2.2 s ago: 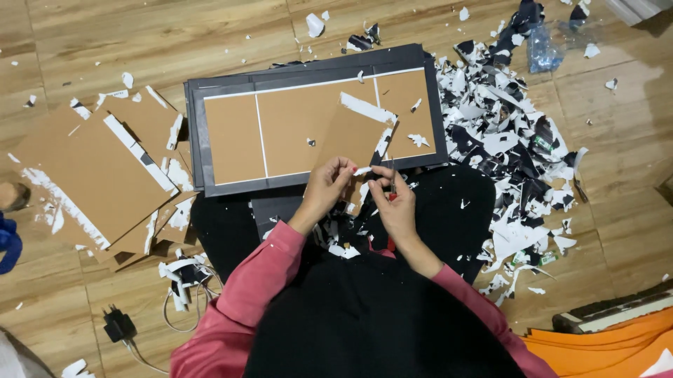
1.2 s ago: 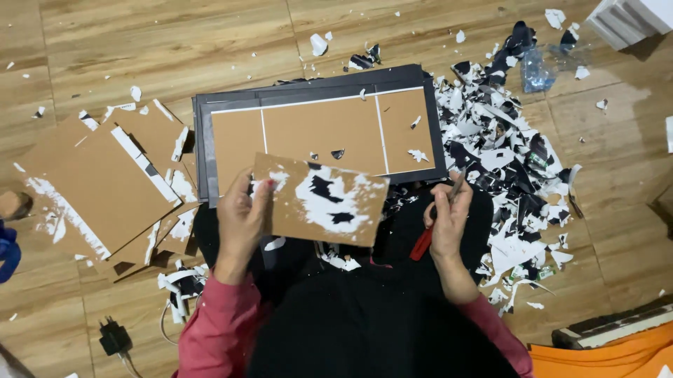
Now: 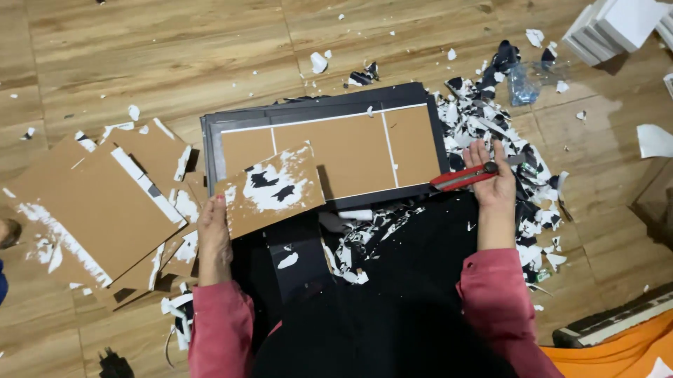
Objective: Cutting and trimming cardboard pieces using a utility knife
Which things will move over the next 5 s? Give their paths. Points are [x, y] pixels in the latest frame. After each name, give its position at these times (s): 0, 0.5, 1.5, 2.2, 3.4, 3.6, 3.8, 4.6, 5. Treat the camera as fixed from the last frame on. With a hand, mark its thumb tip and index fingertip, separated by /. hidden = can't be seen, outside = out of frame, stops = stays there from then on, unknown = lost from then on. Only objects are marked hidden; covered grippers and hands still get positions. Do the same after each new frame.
small cardboard piece with torn paper patches: [270, 190] [272, 194] [275, 193] [276, 192] [312, 174] [312, 174] [298, 193] [325, 188] [325, 188]
red utility knife: [473, 174] [360, 203] [443, 149] [402, 119] [400, 163] [400, 163] [396, 161] [406, 164] [406, 164]
left hand: [218, 198]/[225, 195] [218, 200]/[223, 197] [223, 193]/[229, 191] [225, 195]/[229, 193] [269, 181]/[254, 178] [269, 182]/[256, 178] [260, 184]/[246, 175] [428, 252]/[419, 231] [435, 267]/[432, 252]
right hand: [495, 154]/[495, 140] [350, 178]/[342, 165] [458, 118]/[461, 103] [394, 114]/[408, 94] [355, 221]/[347, 194] [354, 222]/[349, 196] [395, 185]/[398, 171] [435, 195]/[369, 171] [461, 200]/[403, 172]

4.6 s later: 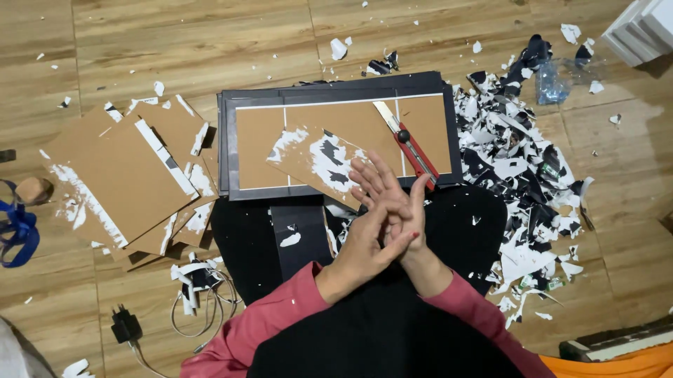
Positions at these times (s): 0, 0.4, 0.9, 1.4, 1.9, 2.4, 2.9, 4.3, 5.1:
small cardboard piece with torn paper patches: [324, 162] [324, 162] [324, 162] [324, 162] [324, 162] [324, 162] [324, 162] [324, 162] [339, 170]
red utility knife: [409, 146] [409, 146] [409, 146] [409, 146] [409, 146] [409, 146] [409, 146] [403, 136] [410, 216]
left hand: [418, 233]/[412, 211] [424, 248]/[423, 232] [426, 258]/[421, 249] [426, 253]/[421, 246] [426, 249]/[424, 237] [425, 249]/[424, 241] [426, 242]/[429, 227] [347, 208]/[355, 210] [309, 204]/[312, 213]
right hand: [433, 177]/[369, 150] [461, 185]/[404, 153] [450, 194]/[400, 173] [457, 190]/[403, 164] [465, 184]/[413, 155] [462, 184]/[410, 159] [464, 177]/[412, 151] [400, 146]/[409, 126] [411, 202]/[397, 189]

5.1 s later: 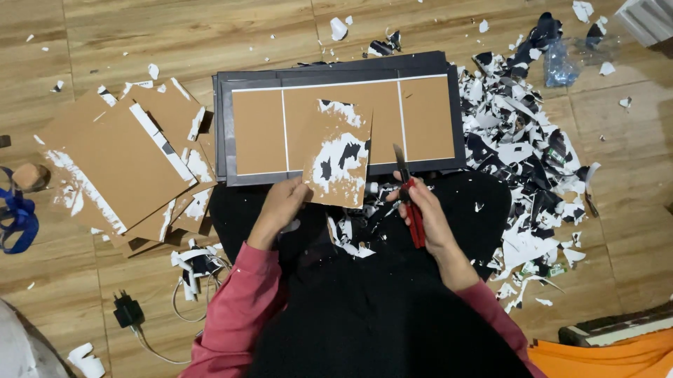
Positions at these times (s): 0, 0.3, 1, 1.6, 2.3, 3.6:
small cardboard piece with torn paper patches: [336, 153] [331, 153] [333, 149] [332, 146] [339, 158] [341, 170]
red utility knife: [410, 202] [396, 195] [395, 202] [398, 182] [432, 133] [432, 133]
left hand: [308, 190]/[311, 199] [300, 180]/[293, 191] [340, 146]/[342, 117] [341, 147]/[341, 116] [349, 152]/[336, 117] [332, 148]/[319, 117]
right hand: [411, 188]/[397, 174] [391, 198]/[391, 178] [383, 203]/[377, 184] [383, 183]/[379, 166] [358, 155]/[371, 147] [369, 195]/[382, 151]

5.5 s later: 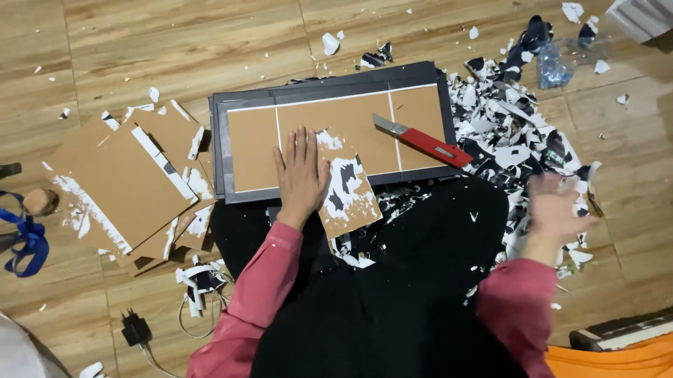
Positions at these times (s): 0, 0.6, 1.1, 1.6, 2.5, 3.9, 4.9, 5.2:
small cardboard piece with torn paper patches: [339, 182] [339, 182] [339, 182] [339, 182] [333, 200] [320, 181] stops
red utility knife: [424, 142] [424, 142] [424, 142] [424, 142] [424, 139] [369, 233] [358, 217] [372, 212]
left hand: [326, 162]/[311, 131] [330, 163]/[315, 132] [326, 165]/[310, 135] [330, 164]/[314, 132] [314, 213]/[328, 207] [326, 163]/[320, 137] stops
right hand: [607, 220]/[580, 178] [555, 201]/[519, 180] [586, 131]/[567, 91] unknown

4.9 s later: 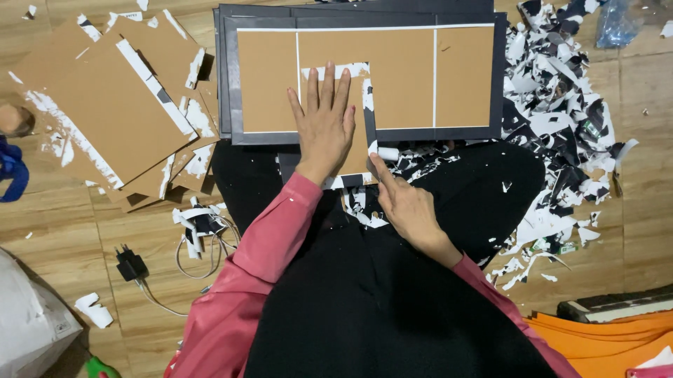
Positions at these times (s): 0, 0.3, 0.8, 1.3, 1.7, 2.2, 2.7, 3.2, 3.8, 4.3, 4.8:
small cardboard piece with torn paper patches: [340, 126] [341, 126] [341, 126] [341, 125] [341, 127] [341, 127] [340, 130] [348, 161] [350, 194] [347, 193] [344, 187]
red utility knife: [381, 171] [399, 168] [384, 169] [390, 184] [416, 159] [406, 182] [394, 188] [428, 188] [442, 205] [436, 204] [428, 201]
left hand: [352, 105]/[347, 70] [351, 106]/[347, 70] [351, 106]/[346, 70] [352, 106]/[347, 70] [353, 107]/[348, 73] [353, 108]/[348, 72] [353, 109]/[347, 73] [339, 149]/[307, 80] [310, 160]/[307, 154] [304, 158]/[303, 157] [304, 154]/[302, 155]
right hand: [382, 187]/[375, 154] [398, 178]/[391, 145] [392, 179]/[382, 149] [384, 184]/[378, 148] [412, 164]/[406, 133] [401, 189]/[399, 157] [377, 180]/[376, 174] [408, 191]/[408, 185] [423, 196]/[423, 195] [423, 193]/[420, 195] [415, 180]/[414, 187]

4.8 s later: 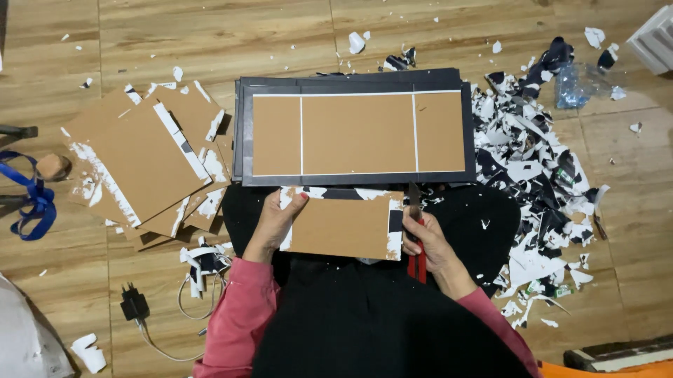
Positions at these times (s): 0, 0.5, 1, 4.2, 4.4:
small cardboard piece with torn paper patches: [342, 223] [346, 218] [340, 175] stops
red utility knife: [416, 234] [414, 227] [408, 226] [651, 163] [594, 193]
left hand: [307, 193]/[305, 194] [311, 190]/[309, 194] [291, 152]/[291, 144] [502, 338]/[507, 340] [399, 235]/[401, 202]
right hand: [403, 215]/[403, 221] [404, 209]/[401, 215] [410, 197]/[400, 188] outside [647, 155]/[614, 148]

